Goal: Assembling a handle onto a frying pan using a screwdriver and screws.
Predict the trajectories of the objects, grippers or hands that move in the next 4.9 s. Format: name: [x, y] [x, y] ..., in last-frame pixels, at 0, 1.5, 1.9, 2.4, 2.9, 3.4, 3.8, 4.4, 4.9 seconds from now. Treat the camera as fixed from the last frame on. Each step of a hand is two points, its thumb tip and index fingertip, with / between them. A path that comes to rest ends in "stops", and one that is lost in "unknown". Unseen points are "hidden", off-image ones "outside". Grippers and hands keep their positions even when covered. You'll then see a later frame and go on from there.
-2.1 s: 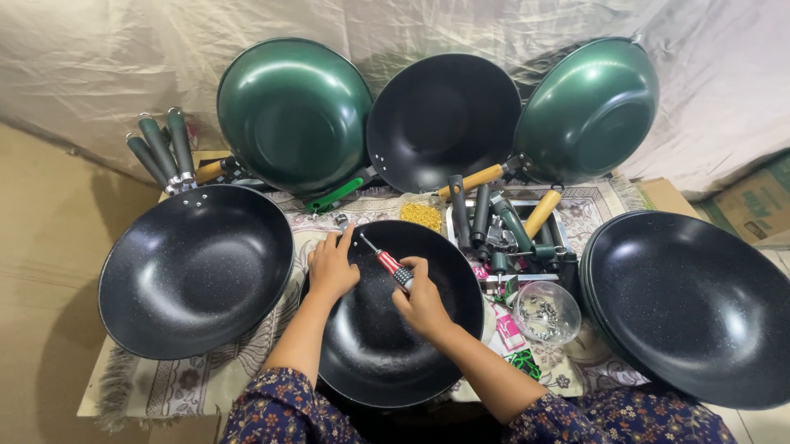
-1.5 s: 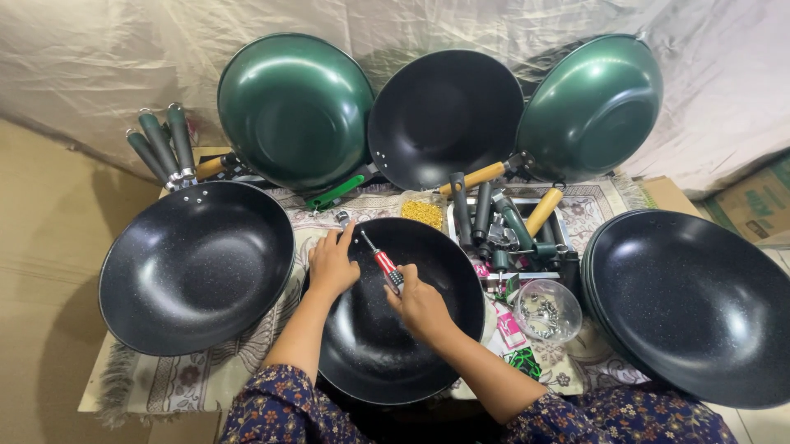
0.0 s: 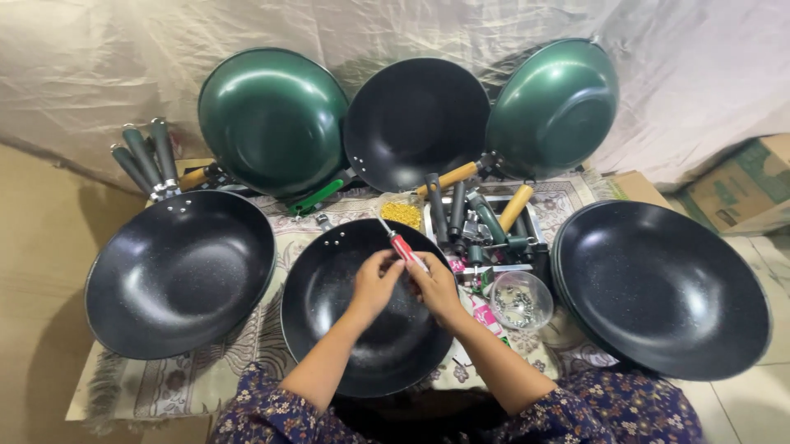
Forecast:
screwdriver with red and white striped grip: [401, 247] [442, 239] [443, 240] [451, 246] stops
left hand: [405, 264]/[398, 255] [412, 253]/[412, 231] [347, 268]/[311, 243] [381, 252]/[358, 221] [434, 257]/[419, 234] [450, 276]/[443, 257] [452, 286]/[449, 268] [444, 280]/[446, 257] [439, 242]/[441, 217]
right hand: [410, 260]/[408, 257] [442, 249]/[444, 245] [439, 255]/[437, 248] [445, 286]/[448, 287] [444, 302]/[449, 300] [462, 275]/[466, 255] [465, 280]/[460, 267] [487, 270]/[478, 256] [458, 228]/[457, 219]

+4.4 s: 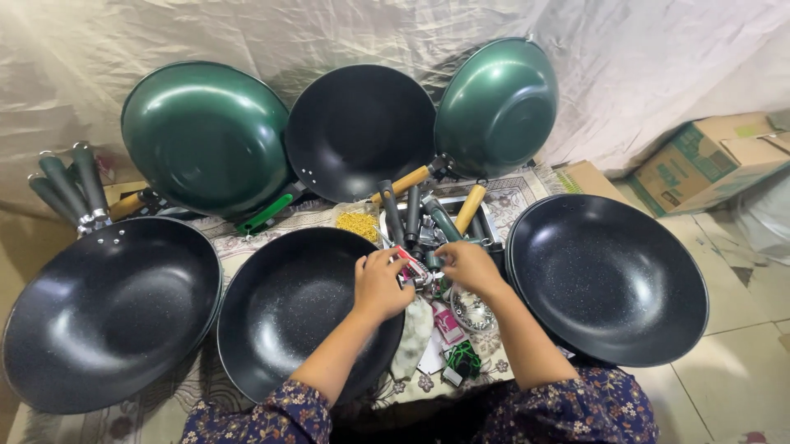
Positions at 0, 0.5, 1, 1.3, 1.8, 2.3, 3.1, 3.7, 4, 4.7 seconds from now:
black tubular pan handle: [413, 212] [415, 213] [413, 211] [416, 216] [411, 258] [398, 272] [398, 267] [423, 270] stops
left hand: [406, 289]/[407, 265] [400, 249]/[401, 224] [414, 246]/[404, 209] [419, 252]/[398, 215] [380, 271]/[384, 260] [376, 275]/[377, 259] [386, 295]/[372, 255] [398, 281]/[404, 287] [400, 283]/[415, 287] [397, 280]/[411, 288]
right hand: [447, 275]/[438, 261] [418, 233]/[416, 224] [409, 234]/[417, 214] [421, 233]/[425, 216] [428, 248]/[435, 218] [395, 289]/[394, 253] [402, 280]/[405, 254] [442, 231]/[446, 234] [436, 238]/[439, 247] [434, 231]/[434, 235]

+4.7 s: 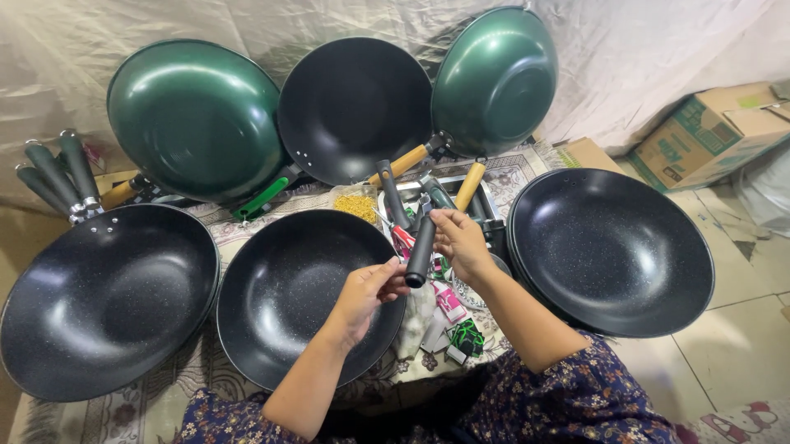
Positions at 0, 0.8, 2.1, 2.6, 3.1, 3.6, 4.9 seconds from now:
black tubular pan handle: [421, 252] [395, 261] [445, 248] stops
left hand: [393, 260]/[408, 268] [402, 286]/[392, 256] [418, 278]/[415, 254] [415, 274]/[413, 256] [413, 276]/[412, 251] stops
right hand: [430, 210]/[430, 214] [403, 274]/[397, 239] [450, 261]/[439, 245] [455, 262]/[439, 248] stops

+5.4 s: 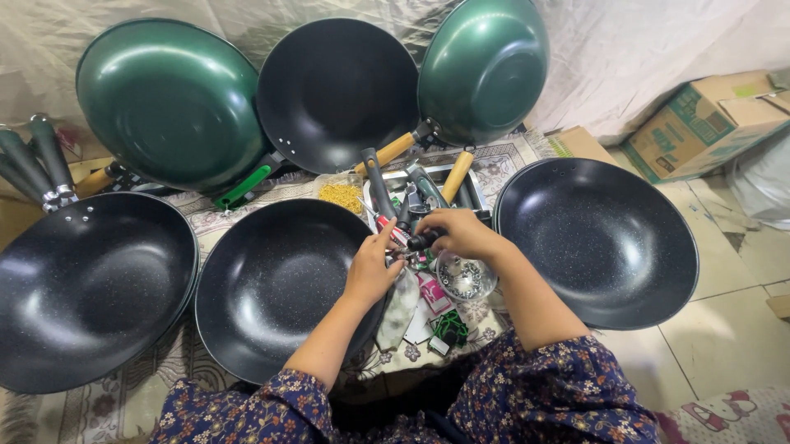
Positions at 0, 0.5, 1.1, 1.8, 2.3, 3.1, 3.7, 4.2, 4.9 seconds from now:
left hand: [403, 265]/[393, 221] [404, 267]/[393, 221] [404, 266]/[394, 221] [403, 267]/[395, 220] [406, 269]/[399, 226] [412, 265]/[404, 249] [417, 234]/[417, 224] [423, 240]/[421, 221] [432, 240]/[424, 219]
right hand: [436, 254]/[418, 236] [437, 253]/[422, 239] [435, 257]/[422, 240] [430, 257]/[418, 241] [420, 257]/[411, 239] [451, 261]/[438, 237] [450, 230]/[448, 216] [452, 221]/[450, 220] [453, 221]/[448, 206]

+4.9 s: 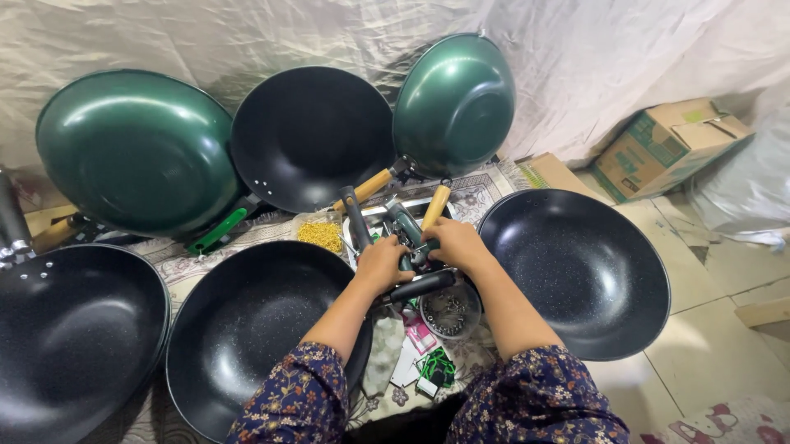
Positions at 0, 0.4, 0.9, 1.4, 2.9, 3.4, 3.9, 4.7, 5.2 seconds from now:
long eye bolt with green end cap: [430, 247] [426, 227] [412, 229] [388, 266] [379, 272] [382, 269] [401, 256] [445, 236] [462, 227]
left hand: [413, 276]/[405, 255] [404, 256]/[393, 231] [398, 246]/[375, 217] [339, 278]/[340, 270] [319, 290]/[326, 277] [333, 286]/[345, 291] [365, 253]/[366, 264] [422, 283]/[405, 260] [397, 296]/[389, 278]
right hand: [433, 256]/[427, 242] [440, 224]/[444, 220] [430, 232]/[427, 226] [409, 284]/[391, 232] [418, 256]/[412, 244] [432, 252]/[429, 242] [441, 252]/[438, 247] [486, 212]/[479, 219] [505, 202]/[499, 210]

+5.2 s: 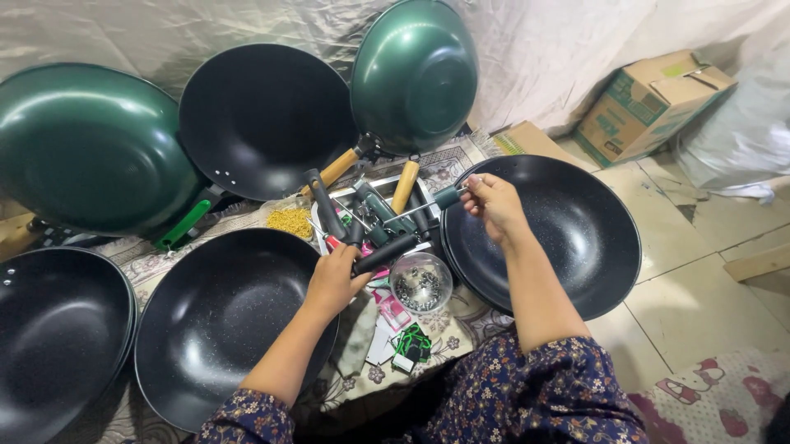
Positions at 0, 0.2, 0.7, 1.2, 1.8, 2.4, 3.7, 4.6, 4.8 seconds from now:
long eye bolt with green end cap: [430, 203] [444, 203] [445, 208] [419, 226] [416, 231] [416, 234] [413, 236] stops
left hand: [368, 278]/[359, 260] [369, 274]/[359, 259] [369, 267]/[355, 253] [367, 270]/[356, 256] [366, 271]/[353, 258] [417, 256]/[404, 228] [346, 285]/[343, 256] [348, 288]/[344, 255] [344, 281]/[344, 252]
right hand: [470, 173]/[465, 182] [484, 170]/[480, 179] [482, 175]/[478, 185] [437, 199]/[435, 208] [431, 220]/[430, 207] [433, 227]/[426, 219] [429, 243]/[414, 224] [421, 246]/[417, 219] [420, 245]/[417, 218]

